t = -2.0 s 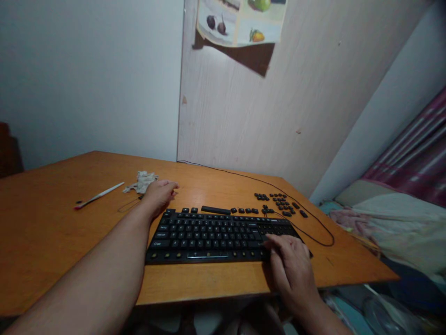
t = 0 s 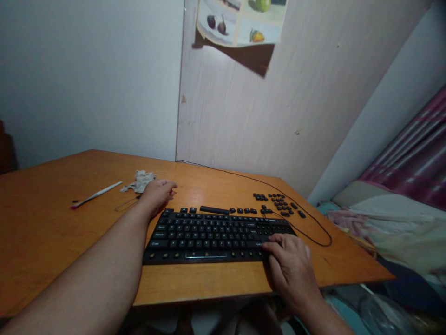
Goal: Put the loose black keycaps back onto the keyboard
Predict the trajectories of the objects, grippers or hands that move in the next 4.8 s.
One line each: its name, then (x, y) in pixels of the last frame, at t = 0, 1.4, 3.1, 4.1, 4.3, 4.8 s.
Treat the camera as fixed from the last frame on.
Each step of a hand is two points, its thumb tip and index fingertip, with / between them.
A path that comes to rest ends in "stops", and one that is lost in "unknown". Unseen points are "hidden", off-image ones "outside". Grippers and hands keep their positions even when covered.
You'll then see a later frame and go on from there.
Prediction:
left hand: (178, 186)/(175, 190) (177, 186)/(175, 190) (164, 197)/(161, 200) (163, 198)/(160, 202) (164, 198)/(160, 203) (165, 201)/(162, 206)
right hand: (275, 253)/(264, 247) (275, 250)/(264, 246) (269, 243)/(261, 244) (271, 245)/(262, 244) stops

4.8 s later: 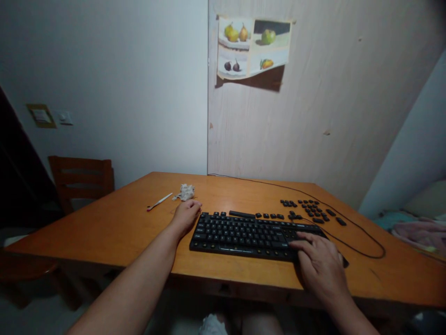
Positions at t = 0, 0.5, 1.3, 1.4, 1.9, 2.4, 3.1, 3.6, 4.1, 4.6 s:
left hand: (203, 205)/(201, 209) (202, 204)/(199, 206) (205, 196)/(202, 199) (205, 196)/(203, 200) (205, 198)/(205, 202) stops
right hand: (302, 251)/(292, 247) (307, 250)/(297, 243) (317, 239)/(315, 235) (309, 233)/(308, 232) (239, 209)/(238, 213) (212, 212)/(211, 215) stops

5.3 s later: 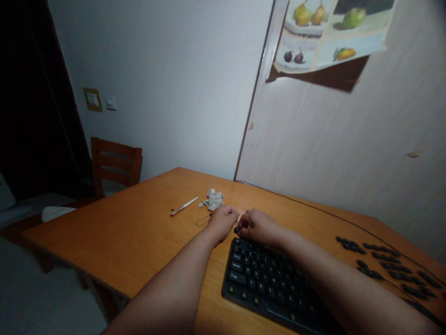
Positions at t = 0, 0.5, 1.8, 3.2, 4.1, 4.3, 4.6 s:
wide black keycap: (237, 230) (239, 223) (245, 272) (235, 289) stops
right hand: (244, 233)/(242, 232) (244, 228)/(244, 228) (250, 277)/(250, 277) (240, 289)/(241, 300) (250, 308)/(236, 280) (249, 305)/(235, 280) (247, 306)/(232, 282)

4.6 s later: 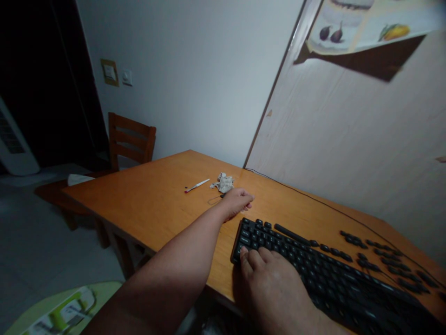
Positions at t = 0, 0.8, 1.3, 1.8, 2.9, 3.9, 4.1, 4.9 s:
right hand: (251, 272)/(239, 253) (250, 256)/(250, 268) (247, 259)/(247, 268) (248, 264)/(248, 272) (249, 263)/(247, 274) (263, 287)/(246, 254) (268, 295)/(251, 262) (259, 284)/(244, 266)

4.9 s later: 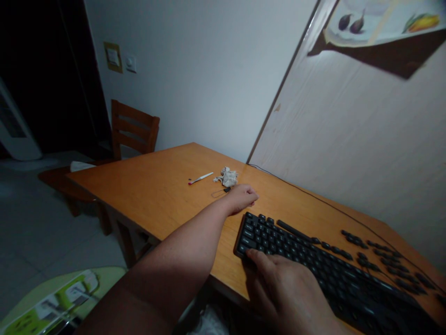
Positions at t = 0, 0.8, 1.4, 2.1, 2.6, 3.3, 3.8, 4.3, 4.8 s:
small black keycap: (261, 218) (261, 218) (261, 218) (262, 214) (269, 231) (257, 254) stops
right hand: (261, 276)/(246, 259) (281, 223)/(277, 224) (264, 219)/(261, 217) (265, 216)/(263, 214) (270, 237)/(269, 237) (260, 259)/(260, 265) (260, 258)/(259, 265) (261, 254)/(261, 266) (264, 253)/(257, 256)

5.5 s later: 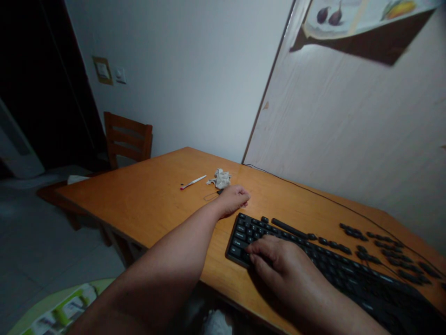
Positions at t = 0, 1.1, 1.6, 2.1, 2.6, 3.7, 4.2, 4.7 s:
right hand: (256, 257)/(245, 259) (256, 258)/(244, 257) (255, 259)/(246, 263) (254, 261)/(250, 270) (256, 258)/(247, 259) (255, 258)/(249, 264) (257, 259)/(247, 259) (258, 263)/(249, 260)

